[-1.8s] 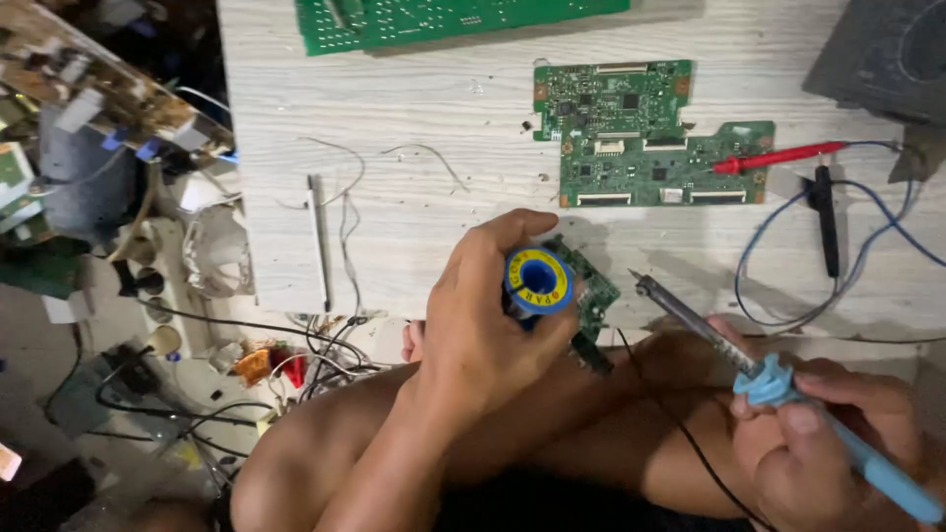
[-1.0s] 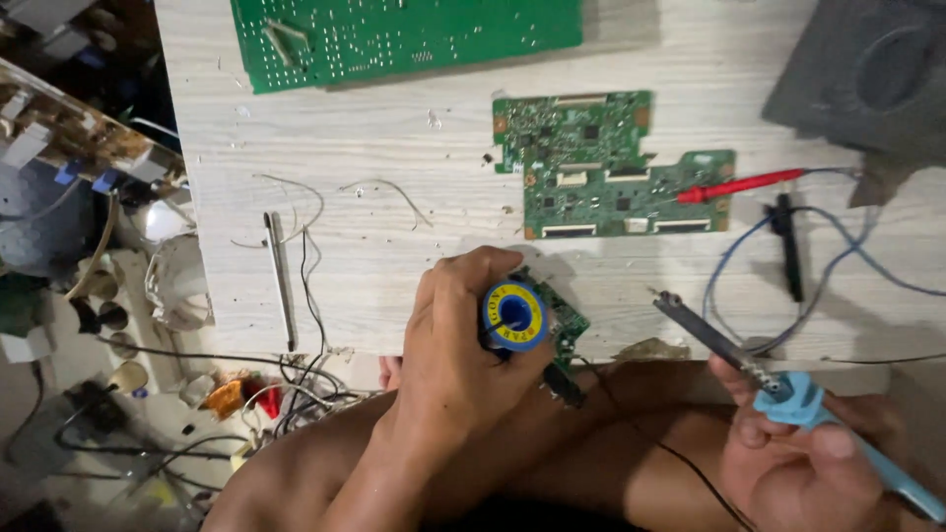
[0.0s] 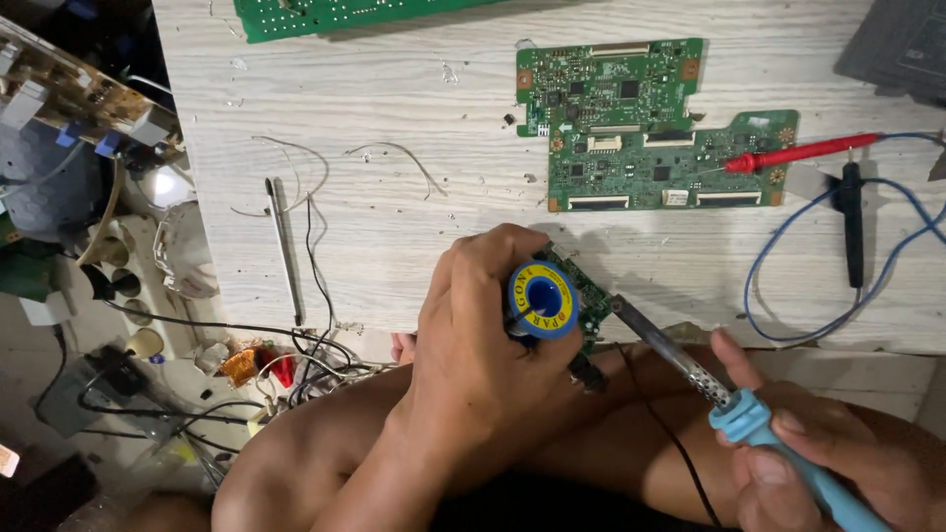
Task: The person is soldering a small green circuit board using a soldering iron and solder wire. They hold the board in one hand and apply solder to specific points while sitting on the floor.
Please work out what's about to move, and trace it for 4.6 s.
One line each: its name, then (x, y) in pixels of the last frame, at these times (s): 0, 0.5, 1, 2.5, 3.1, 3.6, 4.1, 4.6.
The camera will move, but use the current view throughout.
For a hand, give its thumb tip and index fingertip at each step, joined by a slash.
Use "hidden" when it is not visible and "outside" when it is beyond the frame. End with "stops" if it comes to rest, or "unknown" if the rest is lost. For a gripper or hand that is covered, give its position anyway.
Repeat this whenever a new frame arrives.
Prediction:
blue-handled soldering iron: (742, 417) (739, 414) (731, 409) (735, 408) (745, 414) (779, 419) (822, 424) outside
blue and yellow solder spool: (542, 300) (555, 308) (554, 308) (551, 307) (552, 308) (454, 272) (417, 236) (387, 244)
small green circuit board with metal tuner: (585, 307) (591, 306) (591, 306) (590, 305) (591, 305) (560, 301) stops
left hand: (560, 324)/(527, 240) (575, 317)/(538, 250) (568, 314)/(543, 251) (571, 314)/(538, 253) (567, 319)/(539, 255) (500, 276)/(429, 227) (435, 254)/(390, 195) (412, 281)/(355, 245)
right hand: (772, 439)/(768, 405) (768, 445)/(762, 424) (763, 441)/(763, 410) (765, 441)/(767, 413) (784, 446)/(777, 411) (823, 424)/(748, 346) (871, 436)/(776, 345) outside/(875, 530)

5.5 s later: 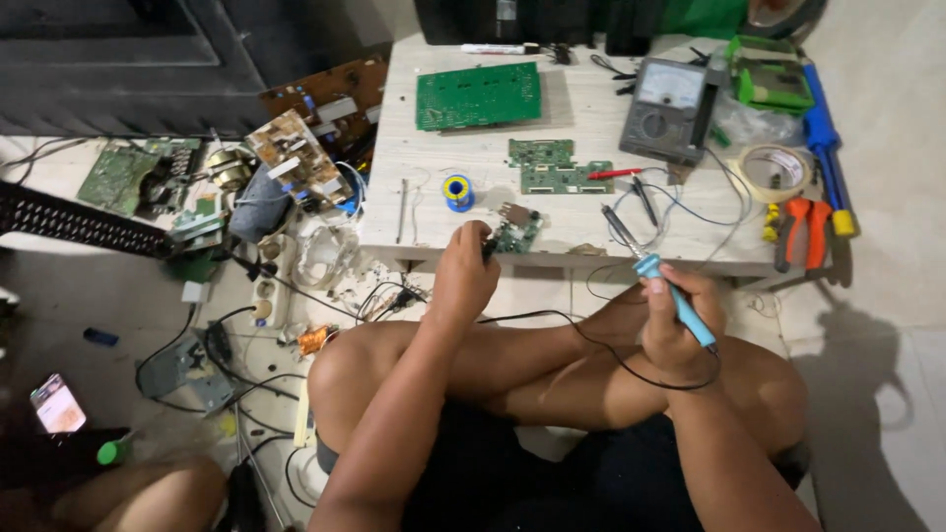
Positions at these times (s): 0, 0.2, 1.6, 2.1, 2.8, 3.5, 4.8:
blue-handled soldering iron: (649, 267) (651, 268) (632, 263) (623, 258) (640, 272) (642, 277) (628, 259)
small green circuit board with metal tuner: (513, 232) (515, 234) (515, 226) (515, 226) (507, 209) (515, 210) (535, 222)
thin metal tweezers: (401, 210) (401, 210) (415, 188) (449, 202) (494, 221) (491, 225) (524, 203)
left hand: (488, 262)/(485, 234) (486, 256)/(485, 231) (416, 208)/(419, 199) (514, 223)/(501, 233) (497, 223)/(490, 223) (499, 231)/(490, 229) (527, 211)/(525, 206)
right hand: (661, 275)/(663, 270) (663, 275)/(665, 271) (646, 271)/(650, 265) (634, 262)/(641, 256) (653, 277)/(655, 277) (668, 276)/(652, 287) (639, 260)/(650, 256)

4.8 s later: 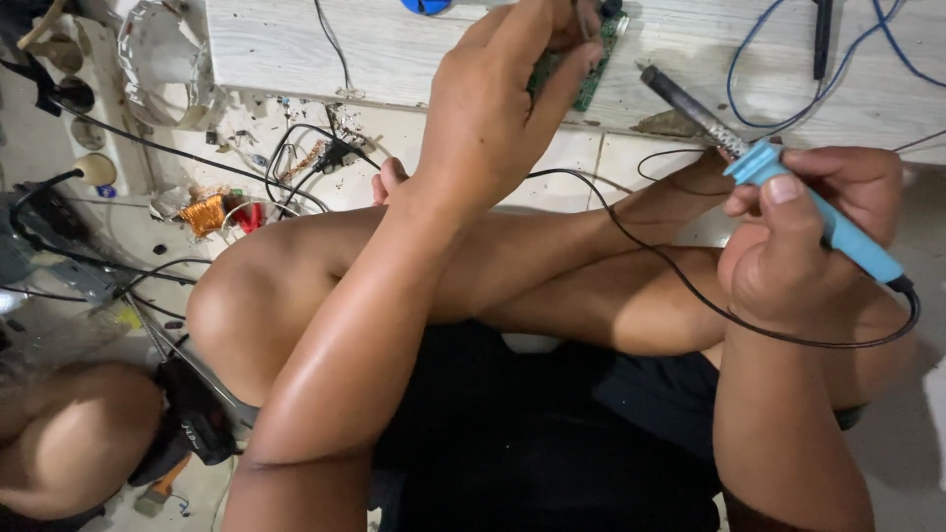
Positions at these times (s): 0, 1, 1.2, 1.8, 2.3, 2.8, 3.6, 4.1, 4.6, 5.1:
blue-handled soldering iron: (755, 164) (798, 186) (767, 165) (817, 158) (729, 159) (734, 153) (784, 137) (742, 160) (728, 158) (718, 159)
blue and yellow solder spool: (426, 4) (426, 4) (426, 4) outside (627, 210) (608, 196) (528, 92) (547, 94) (571, 85) (575, 85)
small green circuit board with metal tuner: (588, 62) (591, 54) (568, 56) stops
thin metal tweezers: (582, 21) hidden hidden outside (481, 12) (593, 129) (502, 35) (541, 62) (573, 59) (576, 64)
left hand: (586, 49)/(584, 36) (582, 43)/(565, 45) (519, 5)/(519, 1) outside (632, 239)/(627, 156) (624, 219)/(636, 167) (562, 113)/(523, 57) (549, 129)/(539, 46) (566, 107)/(569, 30) (568, 94)/(572, 33)
right hand: (785, 179)/(799, 161) (814, 222)/(842, 190) (815, 196)/(836, 180) (849, 184)/(860, 165) (671, 211)/(724, 189) (668, 203)/(724, 185) (804, 168)/(833, 141) (756, 184)/(777, 155) (740, 179)/(757, 156) (729, 187)/(748, 159)

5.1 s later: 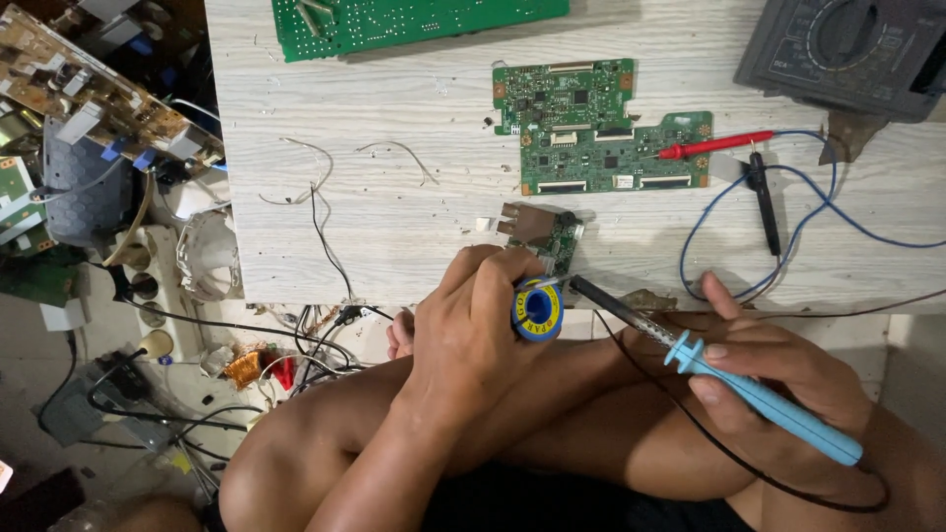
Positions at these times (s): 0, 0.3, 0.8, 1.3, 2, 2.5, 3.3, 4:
right hand: (701, 379)/(712, 358) (696, 379)/(708, 355) (699, 378)/(709, 357) (702, 377)/(710, 358) (701, 379)/(711, 357) (700, 373)/(715, 352) (719, 362)/(723, 349) (724, 361)/(725, 346)

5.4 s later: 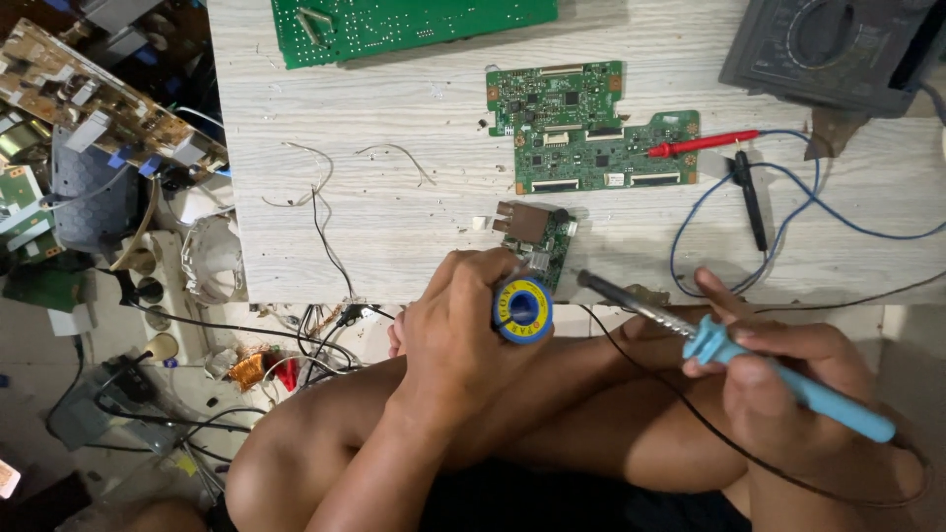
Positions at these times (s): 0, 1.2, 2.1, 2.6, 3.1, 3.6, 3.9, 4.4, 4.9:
blue-handled soldering iron: (709, 343) outside outside outside (694, 508) (772, 516) (767, 506) (752, 501) (741, 463)
blue and yellow solder spool: (522, 309) (379, 292) stops
left hand: (536, 311)/(503, 263) (350, 376)/(340, 337) outside outside (487, 450)/(483, 398) outside (503, 480)/(541, 529) (504, 498)/(529, 522) (550, 511)/outside
right hand: (747, 358)/(740, 344) outside outside outside outside/(707, 498) outside outside (807, 530)/outside (788, 485)/(777, 487)

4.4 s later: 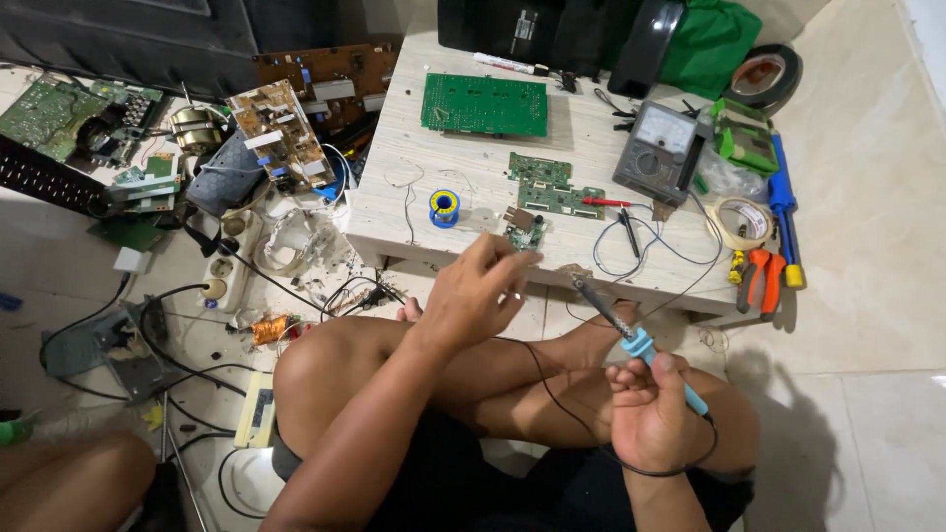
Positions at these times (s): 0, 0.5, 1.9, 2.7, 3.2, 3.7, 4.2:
blue-handled soldering iron: (637, 344) (633, 341) (653, 267) (705, 314) (937, 318) (681, 239) (668, 241)
small green circuit board with metal tuner: (522, 229) (522, 229) (514, 236) (488, 212) (503, 217) (573, 227) (594, 259)
thin metal tweezers: (508, 296) hidden (499, 235) hidden hidden hidden hidden
left hand: (512, 287)/(534, 256) (536, 294)/(570, 279) (503, 246)/(494, 236) (478, 244)/(472, 219) (504, 235)/(481, 193) (576, 232)/(554, 188) (583, 265)/(572, 241)
right hand: (665, 357)/(639, 369) (657, 352)/(651, 349) (672, 278)/(671, 265) (719, 335)/(718, 316) outside (651, 274)/(673, 263) (627, 268)/(667, 259)

